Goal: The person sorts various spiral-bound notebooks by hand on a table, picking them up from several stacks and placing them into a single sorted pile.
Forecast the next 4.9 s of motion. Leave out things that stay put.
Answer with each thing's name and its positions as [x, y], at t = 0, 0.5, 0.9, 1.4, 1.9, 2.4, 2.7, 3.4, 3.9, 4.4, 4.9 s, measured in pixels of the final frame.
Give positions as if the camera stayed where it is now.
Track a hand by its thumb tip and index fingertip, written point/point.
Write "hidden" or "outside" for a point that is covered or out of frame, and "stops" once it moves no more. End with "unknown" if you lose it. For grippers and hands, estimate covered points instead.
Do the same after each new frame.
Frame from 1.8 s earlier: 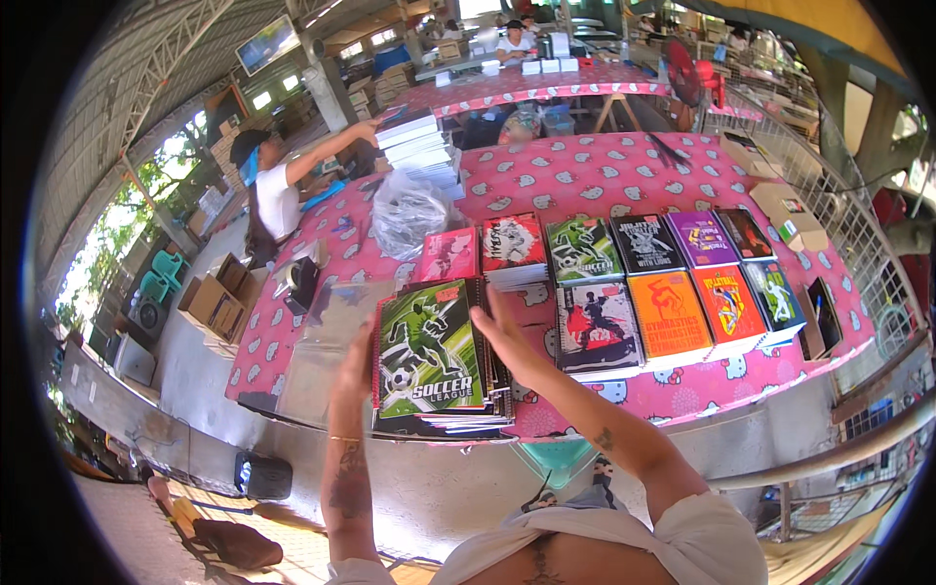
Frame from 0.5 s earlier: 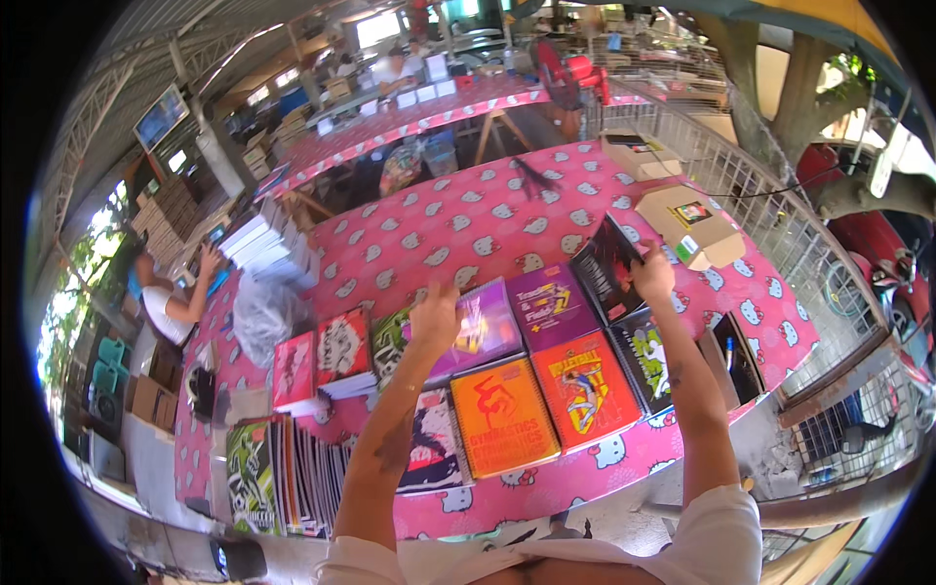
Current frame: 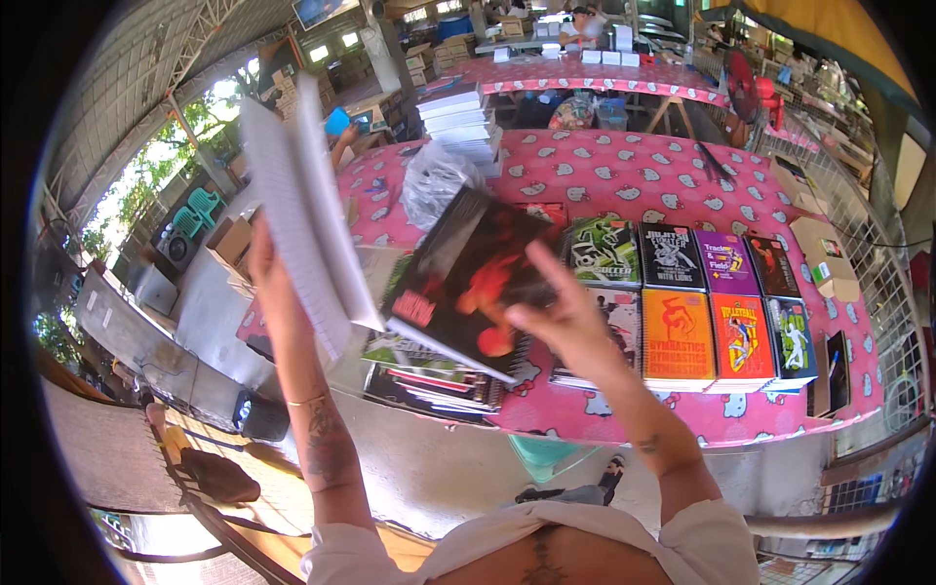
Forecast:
purple track and field notebook: [310, 212] [422, 305] [435, 295] [424, 299] [431, 291] [426, 288] [426, 288] [426, 288] hidden hidden hidden
black and red basketball notebook: [471, 281] [475, 328] [485, 303] [480, 304] [482, 312] hidden hidden hidden hidden hidden hidden
red-orange volleyball notebook: [741, 336] [741, 336] [741, 336] [741, 336] [741, 336] [741, 336] [741, 336] [697, 326] [339, 176] [413, 294] [413, 294]
navy and green sports notebook: [793, 339] [793, 339] [793, 339] [793, 339] [793, 339] [793, 339] [793, 339] [784, 320] [453, 288] [467, 302] [467, 302]
left hand: [306, 228]/[298, 201] [396, 290]/[382, 268] [502, 389]/[465, 349] [354, 281]/[366, 265] [379, 294]/[416, 291] [340, 298]/[360, 282] [619, 425]/[628, 367] [663, 335]/[670, 316] [366, 295]/[365, 256] [537, 519]/[546, 518] [571, 537]/[584, 523]
right hand: [522, 314]/[545, 246] [469, 274]/[494, 245] [414, 257]/[437, 266] [483, 271]/[477, 236] [511, 309]/[509, 279] [561, 326]/[584, 297] [712, 345]/[735, 334] [807, 329]/[809, 320] [527, 302]/[483, 280] [590, 520]/[583, 516] [621, 546]/[606, 540]

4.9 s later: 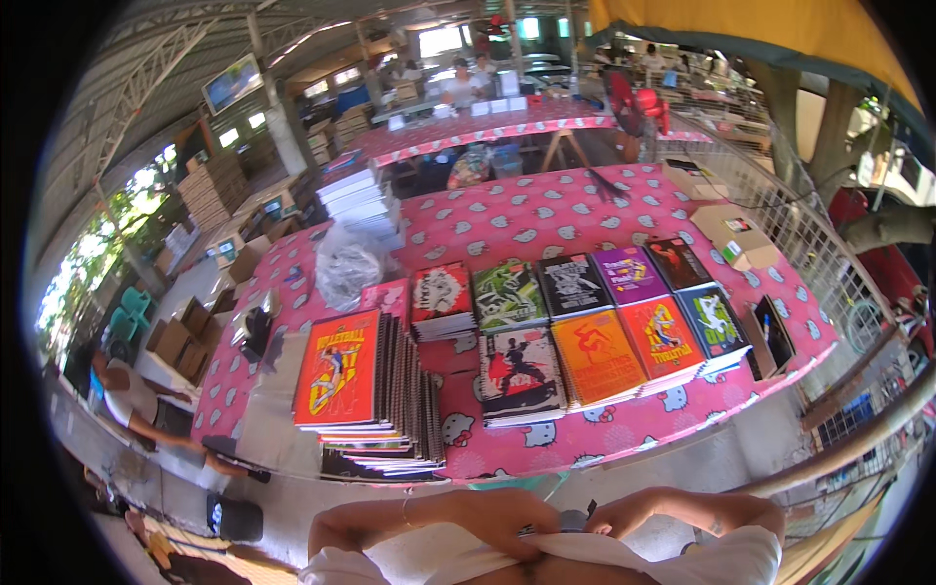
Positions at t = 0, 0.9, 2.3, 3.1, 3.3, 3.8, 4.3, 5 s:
white and navy karate notebook: [521, 371] [521, 371] [174, 320] [357, 379] [357, 379] [357, 379] hidden hidden
orange gymnastics notebook: [597, 355] [597, 355] [347, 359] [344, 421] [344, 421] [344, 421] hidden hidden
pink tennis notebook: [383, 298] [383, 298] [383, 298] [383, 298] [383, 298] [264, 245] [350, 373] [334, 376]
red and white baseball notebook: [440, 291] [440, 291] [440, 291] [440, 291] [440, 289] [374, 315] [408, 378] [384, 372]
left hand: [540, 557]/[550, 542] [489, 576]/[522, 567] [212, 395]/[195, 369] [343, 356]/[338, 353] [347, 359]/[342, 355] [251, 285]/[251, 252] [317, 385]/[309, 346] [509, 330]/[496, 317]
right hand: [603, 555]/[588, 554] [648, 541]/[620, 553] [408, 304]/[397, 284] [450, 330]/[443, 306] [453, 315]/[448, 309] [385, 273]/[379, 266] [438, 315]/[420, 310] [553, 301]/[559, 292]

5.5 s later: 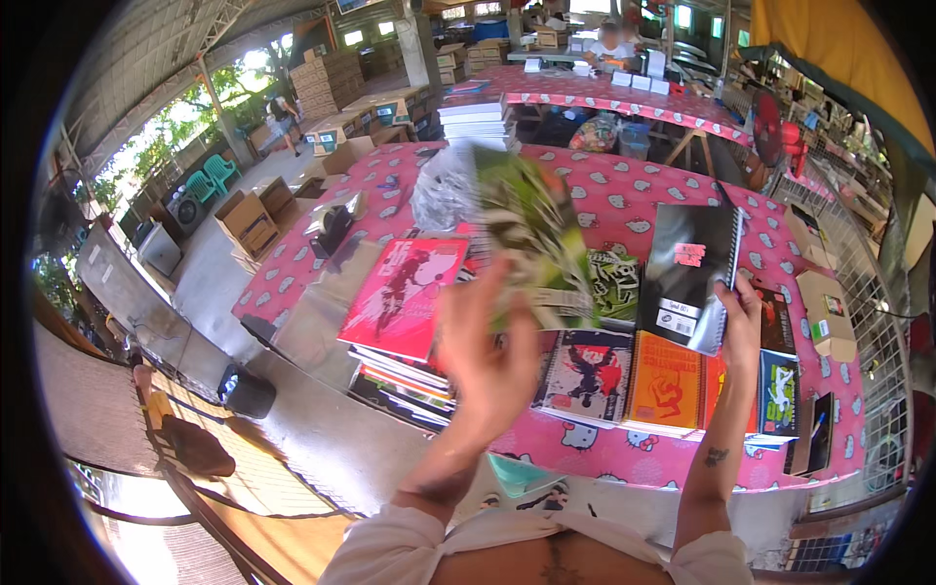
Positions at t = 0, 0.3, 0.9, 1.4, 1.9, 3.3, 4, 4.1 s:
green soccer notebook: [529, 237] [319, 175] [410, 298] [407, 303] [453, 293] [413, 297] stops
black jiu-jitsu notebook: [690, 275] [450, 240] [465, 331] [465, 331] hidden hidden hidden hidden
purple track and field notebook: [723, 310] [723, 310] [723, 310] [723, 310] [723, 310] [733, 305] [263, 189] [256, 176]
black and red basketball notebook: [775, 319] [775, 319] [775, 319] [775, 319] [775, 319] [780, 321] [521, 225] [463, 241]
left hand: [512, 293]/[500, 251] [282, 242]/[279, 216] [449, 386]/[442, 344] [343, 259]/[359, 246] [389, 333]/[388, 287] [711, 312]/[692, 300] [251, 226]/[248, 192] [261, 233]/[261, 202]
right hand: [715, 288]/[715, 272] [531, 273]/[504, 262] [415, 232]/[439, 218] [481, 271]/[483, 231] [430, 218]/[465, 191] [752, 323]/[761, 312] [556, 259]/[558, 216] [534, 268]/[521, 234]

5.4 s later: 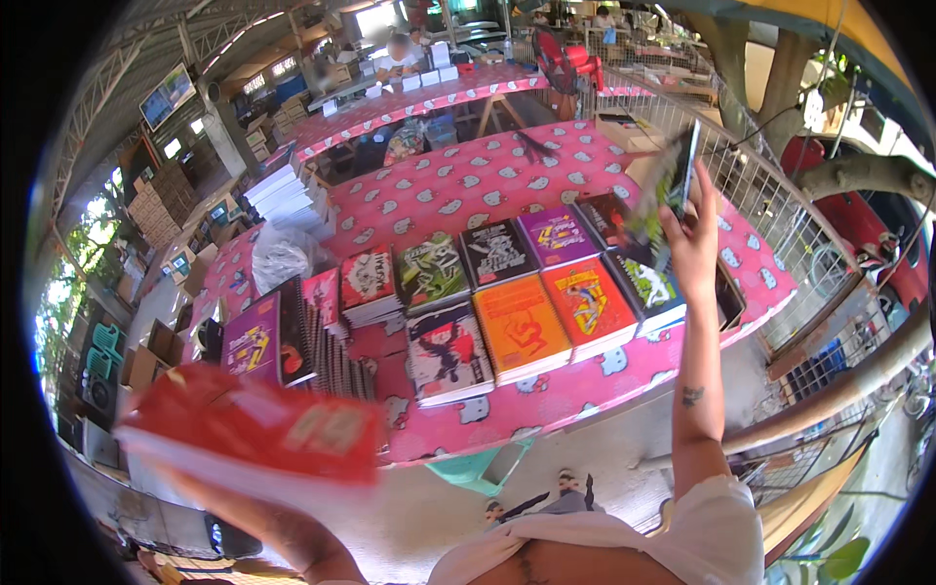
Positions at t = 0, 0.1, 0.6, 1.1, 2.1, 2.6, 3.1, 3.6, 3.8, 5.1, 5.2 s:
red-orange volleyball notebook: [256, 427] [166, 448] [266, 330] [266, 330] [266, 330] [266, 330] hidden hidden hidden hidden hidden
navy and green sports notebook: [661, 197] [571, 165] [283, 346] [283, 346] hidden hidden hidden hidden hidden hidden hidden
white and navy karate notebook: [446, 350] [446, 350] [446, 350] [463, 336] [229, 387] [229, 387] [229, 387] [229, 387] [229, 387] hidden hidden
orange gymnastics notebook: [521, 323] [521, 323] [521, 323] [545, 312] [306, 341] [306, 341] [306, 341] [306, 341] [306, 341] hidden hidden
pink tennis notebook: [322, 292] [322, 292] [322, 292] [322, 292] [284, 298] [271, 299] [179, 299] [253, 323] [253, 323] hidden hidden
red and white baseball notebook: [367, 276] [367, 276] [367, 276] [367, 276] [367, 276] [349, 238] [257, 331] [305, 298] [305, 298] hidden hidden
green soccer notebook: [431, 272] [431, 272] [431, 272] [431, 272] [431, 272] [431, 272] [431, 272] [431, 272] [438, 270] [197, 345] [248, 354]
black jiu-jitsu notebook: [497, 252] [497, 252] [497, 252] [497, 252] [497, 252] [497, 252] [497, 252] [497, 252] [503, 254] [288, 320] [308, 318]
left hand: [180, 389]/[177, 356] [144, 437]/[137, 407] [228, 314]/[214, 280] [453, 379]/[452, 346] [255, 280]/[250, 266] [258, 312]/[257, 310] [152, 253]/[155, 233] [406, 402]/[394, 335] [441, 292]/[416, 284] [173, 270]/[169, 231] [247, 286]/[240, 250]
right hand: [669, 217]/[700, 173] [577, 202]/[620, 137] [439, 311]/[450, 278] [560, 328]/[556, 313] [397, 266]/[400, 249] [379, 236]/[381, 229] [270, 353]/[265, 322] [505, 271]/[518, 240] [503, 276]/[522, 237] [306, 313]/[301, 274] [301, 306]/[303, 262]

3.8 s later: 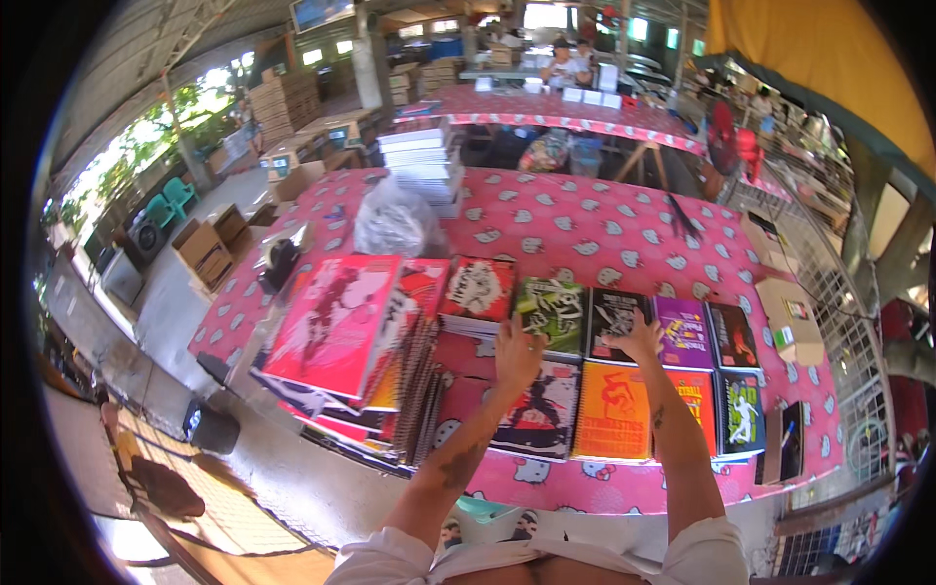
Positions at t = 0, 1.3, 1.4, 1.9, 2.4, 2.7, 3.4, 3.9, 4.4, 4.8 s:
green soccer notebook: [550, 314] [252, 325] [317, 349] [352, 326] [302, 342] [346, 341] [354, 319] [329, 325] stops
black jiu-jitsu notebook: [617, 323] [376, 323] [403, 334] [359, 253] [362, 255] hidden hidden hidden hidden hidden
purple track and field notebook: [683, 332] [683, 332] [683, 332] [683, 332] [683, 332] [683, 332] [683, 332] [683, 332] [624, 356] [664, 318]
black and red basketball notebook: [733, 336] [733, 336] [733, 336] [733, 336] [733, 336] [733, 336] [733, 336] [733, 336] [739, 336] [764, 297]
left hand: [546, 341]/[523, 320] [248, 216]/[260, 163] [343, 271]/[349, 221] [332, 253]/[351, 243] [343, 442]/[308, 381] [411, 440]/[372, 403] [296, 291]/[330, 262] [467, 534]/[508, 510] [623, 344]/[629, 312] [638, 340]/[641, 324]
right hand: [606, 343]/[638, 310] [403, 324]/[413, 275] [401, 316]/[422, 264] [390, 278]/[442, 257] [339, 239]/[388, 214] [342, 254]/[390, 254] unknown

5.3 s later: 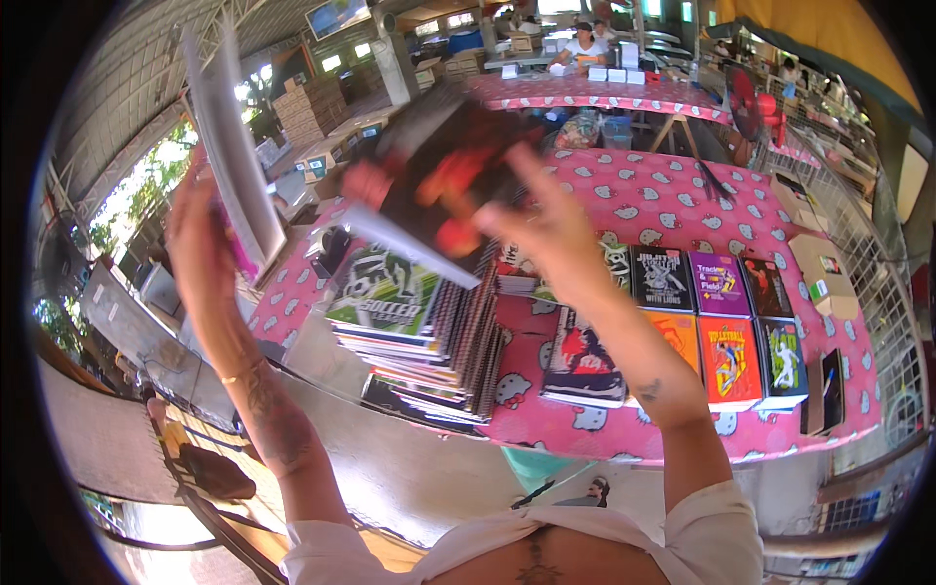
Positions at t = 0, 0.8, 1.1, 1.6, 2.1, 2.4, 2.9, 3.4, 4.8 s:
purple track and field notebook: [231, 154] [376, 278] [376, 278] [376, 278] hidden hidden hidden hidden hidden
black and red basketball notebook: [439, 175] [423, 258] hidden hidden hidden hidden hidden hidden hidden
red-orange volleyball notebook: [730, 360] [728, 359] [721, 306] [292, 147] [402, 260] [402, 260] hidden hidden hidden
navy and green sports notebook: [782, 358] [782, 356] [801, 315] [421, 237] [472, 253] [472, 253] hidden hidden hidden
white and navy karate notebook: [585, 355] [585, 355] [585, 355] [585, 355] [595, 351] [611, 340] [402, 255] stops
orange gymnastics notebook: [673, 339] [673, 339] [673, 339] [673, 339] [671, 353] [673, 257] [470, 257] [470, 257] hidden
left hand: [210, 184]/[214, 168] [719, 414]/[734, 385] [691, 325]/[694, 317] [313, 269]/[298, 224] [588, 405]/[588, 368] [485, 376]/[491, 359] [324, 282]/[335, 249] [420, 280]/[420, 277] [237, 303]/[257, 263]
right hand: [498, 223]/[524, 161] [761, 365]/[773, 356] [817, 338]/[824, 329] [495, 246]/[459, 223] [638, 345]/[658, 330] [683, 271]/[693, 254] [545, 233]/[527, 207] [544, 258]/[549, 256] [583, 213]/[600, 202]

